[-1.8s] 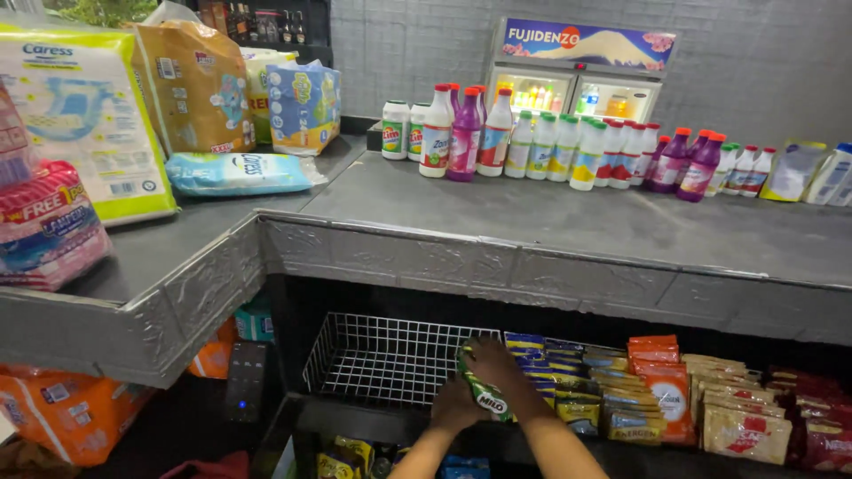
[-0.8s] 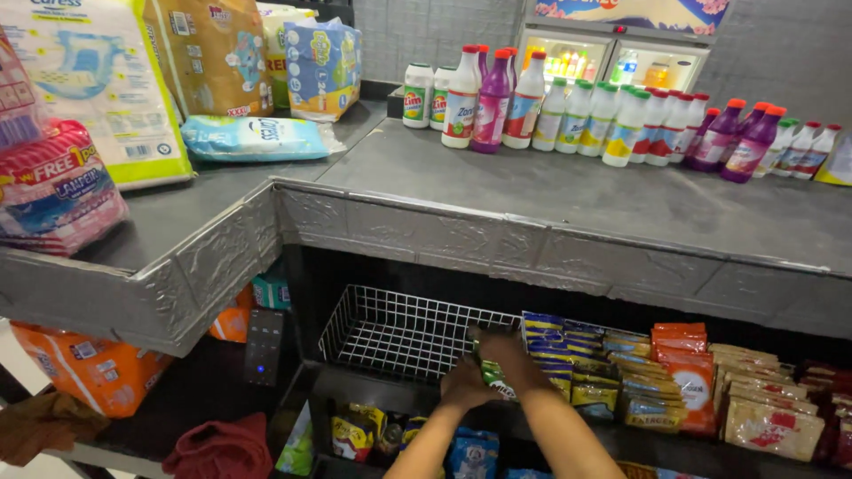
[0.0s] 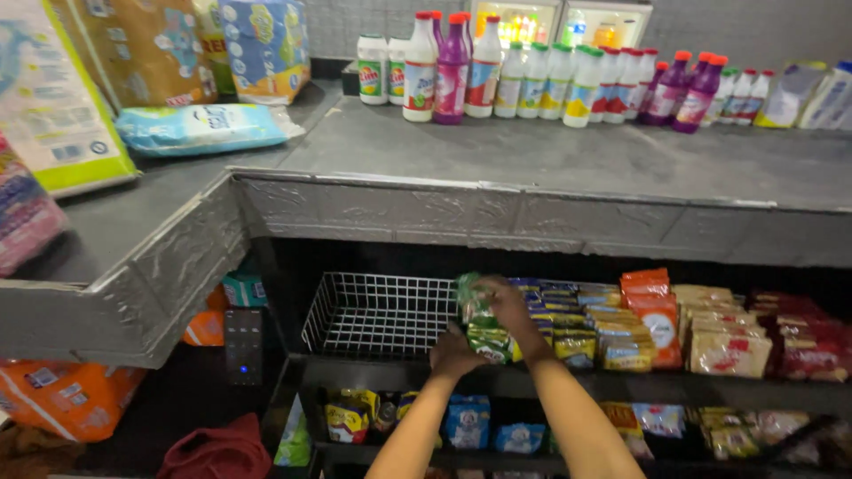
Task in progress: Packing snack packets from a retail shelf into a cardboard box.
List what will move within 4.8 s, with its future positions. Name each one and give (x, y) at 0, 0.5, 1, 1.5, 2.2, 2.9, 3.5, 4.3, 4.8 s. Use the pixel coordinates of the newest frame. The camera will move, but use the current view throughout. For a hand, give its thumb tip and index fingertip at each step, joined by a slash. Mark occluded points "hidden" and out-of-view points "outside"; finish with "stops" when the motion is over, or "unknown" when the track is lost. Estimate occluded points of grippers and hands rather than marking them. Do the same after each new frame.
bunch of green Milo sachets: (481, 323) (529, 326) (543, 330) (538, 332) (597, 395) outside outside outside outside
left hand: (493, 363)/(455, 327) (499, 357)/(494, 328) (502, 356)/(500, 322) (503, 341)/(498, 306) (567, 400)/(552, 369) outside outside/(683, 475) outside outside
right hand: (481, 296)/(474, 285) (559, 324)/(571, 313) (572, 336)/(585, 321) (579, 341)/(592, 329) (656, 412)/(669, 401) outside outside outside outside/(845, 456)

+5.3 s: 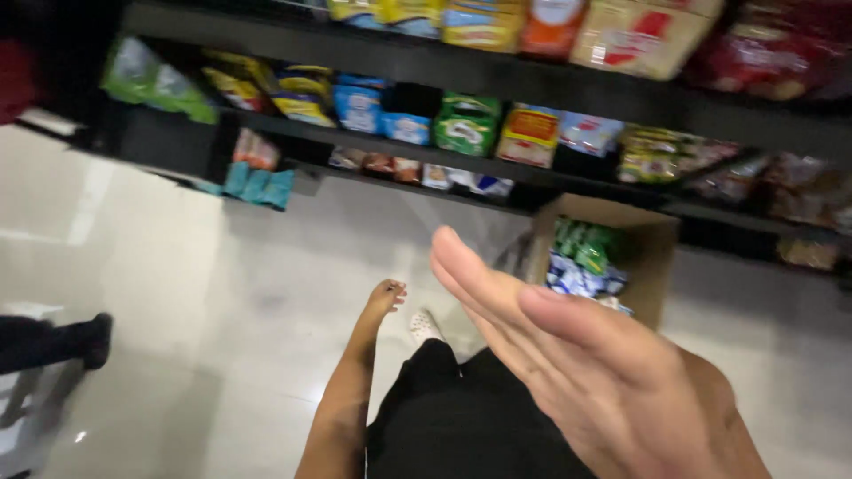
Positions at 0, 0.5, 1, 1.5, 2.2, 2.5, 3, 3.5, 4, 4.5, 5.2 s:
bunch of yellow and dark blue sachets: (357, 11) (357, 11) (357, 11) (357, 11) outside outside outside outside (514, 92) (568, 247) (581, 270)
left hand: (403, 282)/(404, 282) (342, 271)/(343, 273) (345, 95)/(341, 78) (376, 24)/outside (379, 8)/outside (373, 9)/outside (402, 36)/outside (393, 25)/(411, 5) (415, 75)/(434, 59) (528, 202)/(535, 188) (562, 263)/(567, 242)
right hand: (631, 395)/(507, 303) (194, 358)/(143, 262) outside outside outside outside outside outside (575, 145)/(591, 140) (604, 274)/(619, 275) (593, 292)/(616, 291)

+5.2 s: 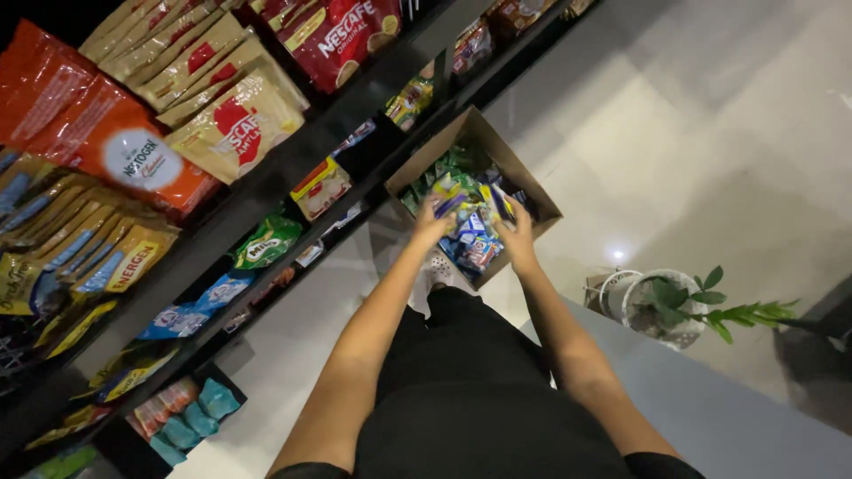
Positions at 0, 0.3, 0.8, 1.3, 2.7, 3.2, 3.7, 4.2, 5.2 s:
bunch of yellow and dark blue sachets: (473, 202) (500, 193) (500, 193) (500, 193) (500, 193) (500, 193) (500, 193) (500, 193) hidden
bunch of yellow, blue and black sachets: (27, 286) (27, 286) (27, 286) (27, 286) (72, 228) (93, 237) (12, 259) (255, 215) (462, 183)
left hand: (455, 214)/(442, 196) (449, 224)/(444, 220) (321, 264)/(322, 254) (142, 318)/(142, 303) (113, 244)/(81, 233) (103, 266)/(73, 263) (105, 294)/(93, 284) (274, 280)/(266, 271) (431, 224)/(420, 217)
right hand: (493, 219)/(506, 199) (488, 217)/(484, 211) (374, 180)/(365, 181) (188, 223)/(169, 232) (99, 204)/(11, 178) (122, 197)/(87, 191) (43, 220)/(7, 216) (300, 196)/(285, 177) (479, 201)/(485, 189)

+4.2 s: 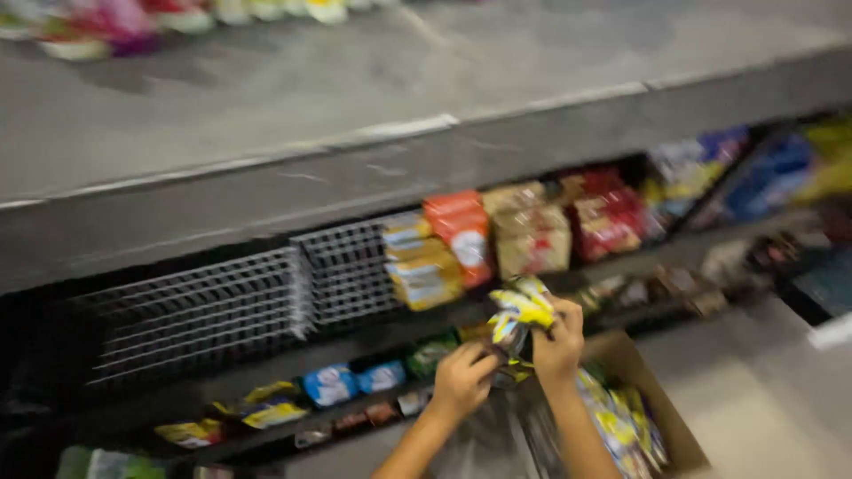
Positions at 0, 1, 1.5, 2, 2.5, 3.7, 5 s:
bunch of yellow, blue and black sachets: (520, 317) (590, 373) stops
bunch of yellow Energen sachets: (421, 262) (421, 262) (421, 262) (421, 262) (400, 258) (378, 274) (517, 295)
left hand: (490, 372)/(499, 359) (555, 412)/(544, 401) (482, 365)/(476, 357) (378, 278)/(365, 267) (398, 231)/(396, 210) (349, 277)/(337, 270) (396, 294)/(390, 299)
right hand: (537, 321)/(541, 304) (600, 414)/(605, 406) (510, 338)/(503, 337) (415, 260)/(433, 225) (388, 289)/(390, 241) (370, 275)/(391, 234) (538, 276)/(549, 275)

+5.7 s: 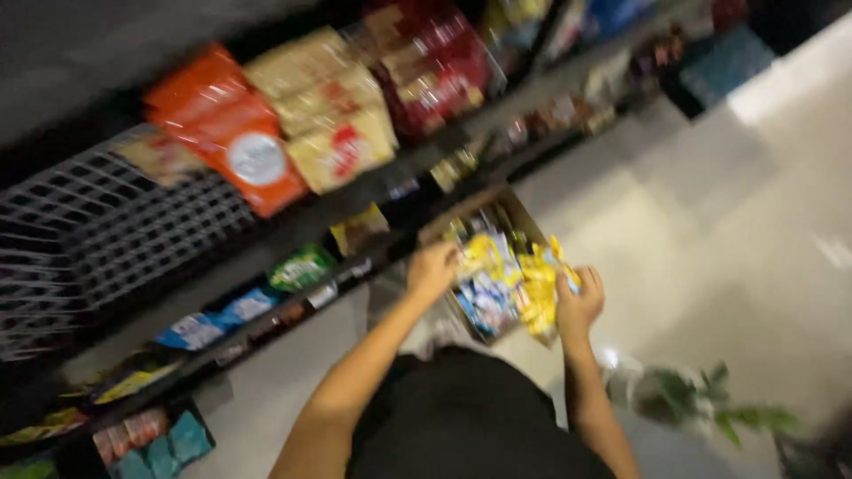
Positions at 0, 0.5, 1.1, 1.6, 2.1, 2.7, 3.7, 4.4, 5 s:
bunch of yellow Energen sachets: (538, 286) (502, 293) (501, 301) stops
single beige Nescafe sachet: (160, 157) (160, 157) (160, 157) (160, 157) (195, 158) (237, 213) (514, 293) hidden hidden
bunch of orange Nestogen packets: (232, 130) (232, 130) (232, 130) (232, 130) (232, 130) (232, 130) (232, 130) (232, 130) (253, 167)
left hand: (458, 258)/(456, 248) (458, 291)/(449, 289) (336, 284)/(341, 275) (222, 244)/(218, 243) (231, 239)/(229, 253) (232, 250)/(235, 261) (487, 278)/(484, 263) (274, 223)/(261, 215) (249, 226)/(222, 213)
right hand: (562, 273)/(571, 276) (519, 274)/(538, 270) (369, 278)/(364, 269) (206, 202)/(179, 173) (218, 177)/(200, 129) (248, 210)/(238, 202) (526, 295)/(548, 289) (314, 201)/(296, 178) (252, 165)/(183, 111)

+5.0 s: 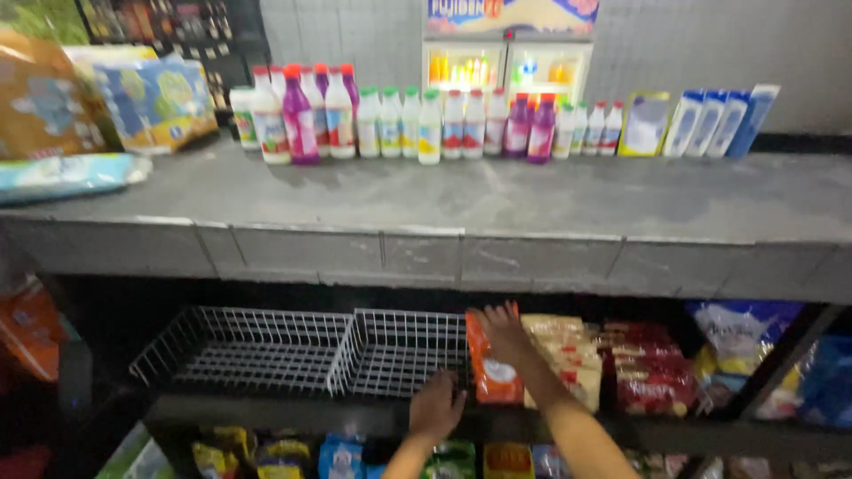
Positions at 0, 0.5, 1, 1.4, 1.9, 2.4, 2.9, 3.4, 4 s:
bunch of orange Nestogen packets: (494, 357) (483, 369) outside outside outside outside stops
stack of beige Nescafe sachets: (566, 357) (566, 357) (566, 357) (566, 357) (566, 357) (566, 357) (566, 357) (576, 395) (575, 409)
left hand: (464, 394)/(453, 375) (498, 417)/(464, 361) outside outside outside outside/(577, 459) (578, 422)/(534, 372) (569, 433)/(531, 380) (565, 438)/(543, 377)
right hand: (485, 357)/(472, 308) (494, 398)/(487, 378) outside outside outside outside (572, 356)/(578, 338) (557, 360)/(565, 352) (566, 404)/(568, 376)

